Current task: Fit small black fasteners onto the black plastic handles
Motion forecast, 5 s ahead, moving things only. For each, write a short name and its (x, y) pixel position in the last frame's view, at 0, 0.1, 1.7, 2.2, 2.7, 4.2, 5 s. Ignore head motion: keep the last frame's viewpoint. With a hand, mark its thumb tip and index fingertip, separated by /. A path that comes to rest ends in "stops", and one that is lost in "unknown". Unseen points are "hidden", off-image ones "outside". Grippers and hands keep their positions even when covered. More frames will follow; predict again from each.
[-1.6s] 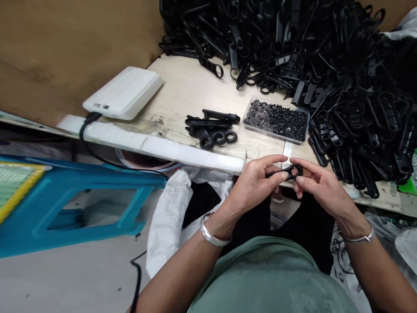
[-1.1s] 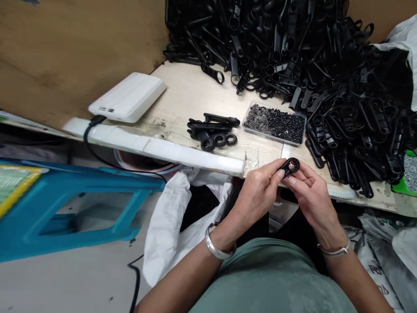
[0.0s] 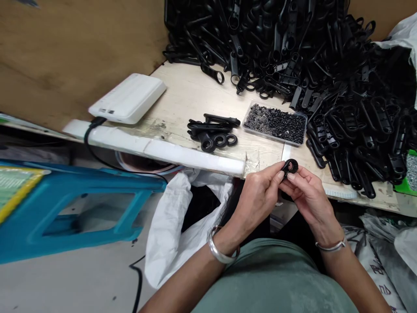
black plastic handle with ring end: (287, 170) (287, 171) (363, 157) hidden hidden hidden hidden
left hand: (284, 173)/(295, 172) (285, 174)/(294, 175) (254, 150)/(259, 133) (204, 136)/(210, 133) (201, 130)/(212, 134) (281, 171)/(290, 163) (289, 175)/(297, 167)
right hand: (288, 175)/(286, 166) (287, 175)/(286, 167) (384, 135)/(376, 122) unknown

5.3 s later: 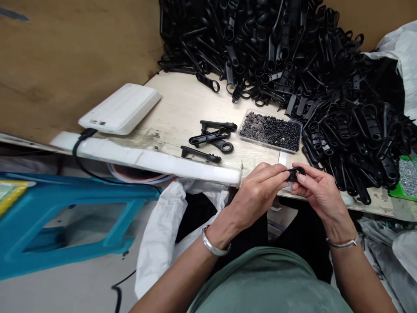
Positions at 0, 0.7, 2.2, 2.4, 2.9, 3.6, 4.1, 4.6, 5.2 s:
black plastic handle with ring end: (291, 175) (277, 168) (274, 169) stops
small black fastener: hidden hidden (288, 133) (285, 137) (291, 141) (289, 150) (289, 150) hidden hidden
left hand: (288, 184)/(293, 177) (274, 174)/(278, 176) (256, 123)/(262, 128) (265, 125)/(267, 122) (271, 139)/(269, 132) (246, 122)/(252, 130) (246, 124)/(252, 132) (249, 122)/(260, 123) (261, 116)/(267, 115)
right hand: (296, 175)/(292, 166) (299, 157)/(296, 153) (289, 134)/(289, 132) (287, 137)/(288, 134) (292, 145)/(290, 141) (291, 149)/(292, 149) (289, 152)/(289, 151) (291, 150)/(290, 149) (268, 115)/(271, 117)

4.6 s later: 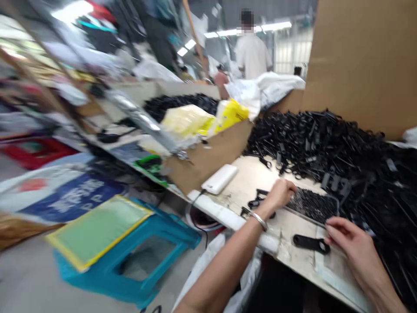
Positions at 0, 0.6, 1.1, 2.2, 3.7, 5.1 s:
small black fastener: hidden hidden hidden (306, 199) (318, 219) (322, 237)
left hand: (289, 191)/(297, 192) (299, 189)/(303, 188) (300, 190)/(304, 189) (304, 203)/(310, 201) (314, 220)/(319, 219) (328, 245)/(316, 237)
right hand: (326, 224)/(326, 221) (304, 193)/(306, 191) (300, 190)/(305, 188) (305, 202)/(309, 199) (319, 221)/(321, 216) (326, 245)/(327, 243)

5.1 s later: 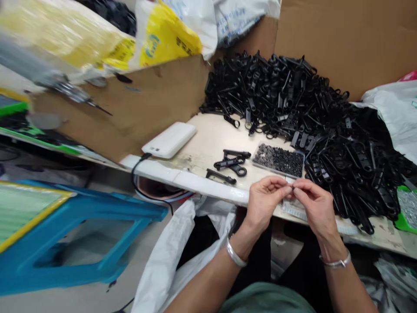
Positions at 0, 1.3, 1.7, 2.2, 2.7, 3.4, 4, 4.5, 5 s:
black plastic handle with ring end: hidden hidden (283, 192) (286, 197) (285, 196) (284, 194) (285, 194) (286, 194) (298, 198)
small black fastener: (292, 187) (309, 197) hidden hidden hidden hidden hidden hidden hidden
left hand: (297, 192)/(287, 188) (311, 200)/(307, 196) (278, 194)/(285, 188) (278, 200)/(283, 198) (277, 201)/(283, 199) (280, 199)/(288, 198) (277, 202)/(287, 204) (282, 207)/(284, 206) (289, 207)/(297, 193)
right hand: (295, 193)/(295, 192) (310, 202)/(303, 197) (309, 193)/(305, 193) (301, 199)/(298, 201) (295, 198)/(292, 199) (292, 197)/(289, 200) (295, 194)/(293, 199) (293, 197)/(292, 204) (299, 202)/(301, 189)

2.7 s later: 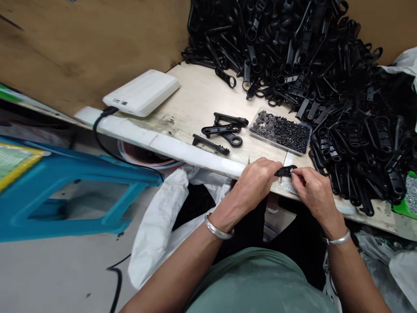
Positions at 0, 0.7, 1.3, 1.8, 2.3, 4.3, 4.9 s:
black plastic handle with ring end: (283, 171) (283, 169) (284, 169) (284, 169) (300, 174) hidden hidden
black plastic handle with ring end: (211, 145) (211, 145) (211, 145) (211, 145) (211, 145) (272, 166) (270, 163)
left hand: (275, 176)/(281, 174) (278, 174)/(287, 173) (274, 176)/(285, 179) (279, 183)/(281, 182) (289, 184)/(300, 169) (272, 170)/(269, 173) (261, 139)/(261, 144)
right hand: (295, 174)/(292, 175) (292, 172)/(288, 175) (295, 170)/(292, 175) (293, 173)/(291, 180) (302, 179)/(304, 165) unknown

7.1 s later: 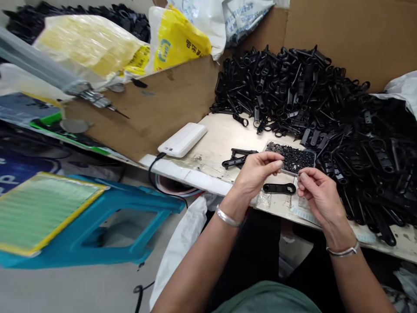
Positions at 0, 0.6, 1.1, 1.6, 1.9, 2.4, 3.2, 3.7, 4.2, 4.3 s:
black plastic handle with ring end: (279, 189) (279, 189) (279, 189) (279, 189) (279, 189) (281, 188) (290, 198) stops
small black fastener: (299, 175) (297, 188) (296, 191) (293, 202) (293, 212) hidden hidden hidden hidden hidden
left hand: (286, 165)/(284, 160) (300, 192)/(296, 185) (300, 195)/(295, 189) (295, 206)/(294, 202) (295, 216)/(295, 215) (276, 191)/(283, 184) (280, 201)/(288, 200) (281, 201)/(288, 202) stops
right hand: (299, 175)/(300, 174) (298, 187)/(298, 185) (298, 190)/(296, 191) (295, 203)/(292, 202) (294, 213)/(291, 214) (301, 202)/(300, 203) (303, 200)/(300, 203) (298, 204)/(293, 207) (299, 201)/(295, 205) (299, 203)/(298, 208)

